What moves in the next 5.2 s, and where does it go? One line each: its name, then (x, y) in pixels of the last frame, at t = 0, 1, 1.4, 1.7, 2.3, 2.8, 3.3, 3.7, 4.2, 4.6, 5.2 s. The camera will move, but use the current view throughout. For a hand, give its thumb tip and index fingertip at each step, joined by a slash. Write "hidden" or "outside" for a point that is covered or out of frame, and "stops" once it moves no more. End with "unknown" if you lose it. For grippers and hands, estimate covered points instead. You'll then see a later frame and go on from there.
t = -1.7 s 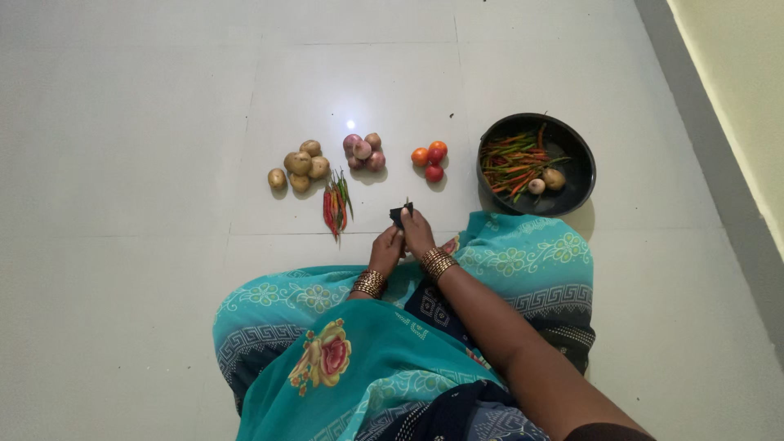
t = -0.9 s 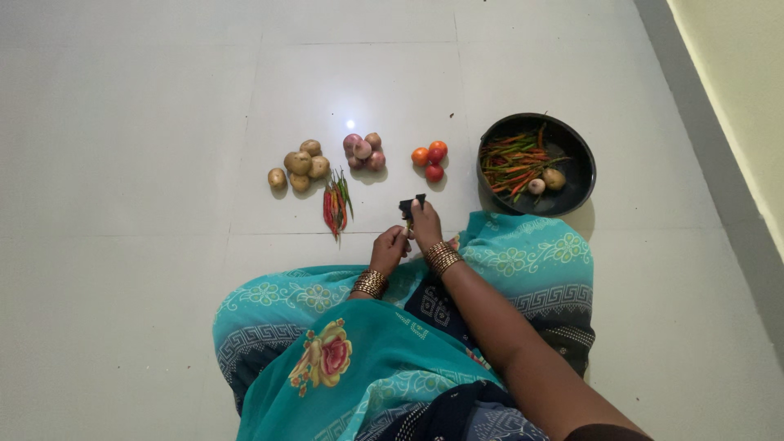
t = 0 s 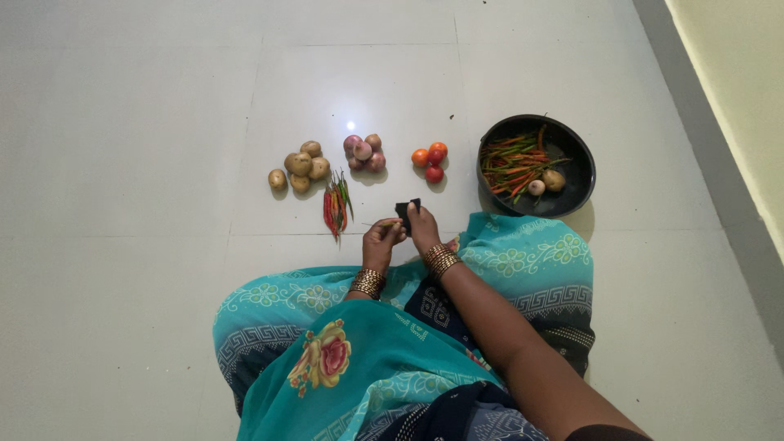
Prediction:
left hand: (397, 226)/(400, 221) (397, 230)/(398, 231) (399, 232)/(400, 233) (404, 235)/(402, 232) (403, 234)/(398, 235) (397, 233)/(397, 237) (400, 231)/(402, 237) (405, 233)/(406, 240) (400, 233)/(405, 236) (404, 237)/(400, 242) (407, 240)/(401, 241)
right hand: (411, 203)/(404, 213) (406, 205)/(398, 218) (400, 211)/(392, 220) (404, 209)/(400, 217) (403, 211)/(398, 218) (399, 215)/(398, 226) (404, 211)/(399, 222) (410, 205)/(403, 214) (404, 211)/(402, 222) stops

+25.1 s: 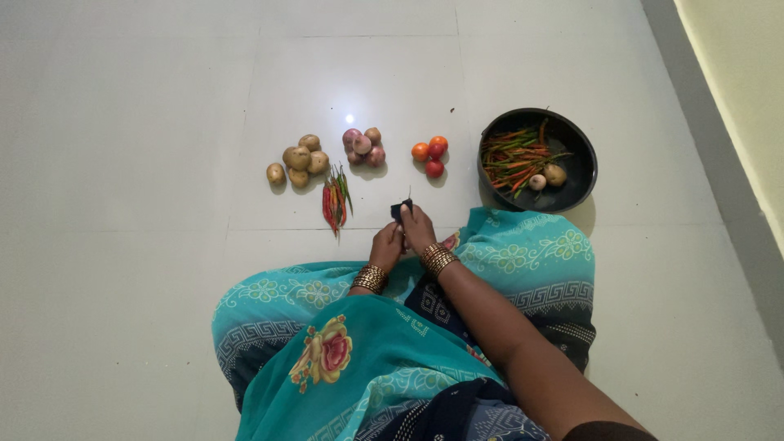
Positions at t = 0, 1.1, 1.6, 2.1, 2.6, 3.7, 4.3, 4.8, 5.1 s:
green chili pepper: (403, 217) (401, 216) (405, 217) (406, 216) (404, 216) (401, 216) (399, 214) (338, 197) (316, 207)
left hand: (401, 226)/(406, 235) (401, 228)/(401, 236) (405, 230)/(407, 239) (406, 227)/(409, 238) (403, 226)/(407, 235) (399, 225)/(400, 234) (396, 222)/(399, 231) (341, 201)/(345, 200) (316, 204)/(317, 207)
right hand: (405, 208)/(403, 218) (400, 210)/(401, 217) (408, 205)/(405, 214) (409, 203)/(406, 210) (406, 207)/(403, 218) (401, 208)/(400, 217) (400, 210)/(399, 218) (396, 210)/(403, 216) (391, 217)/(397, 221)

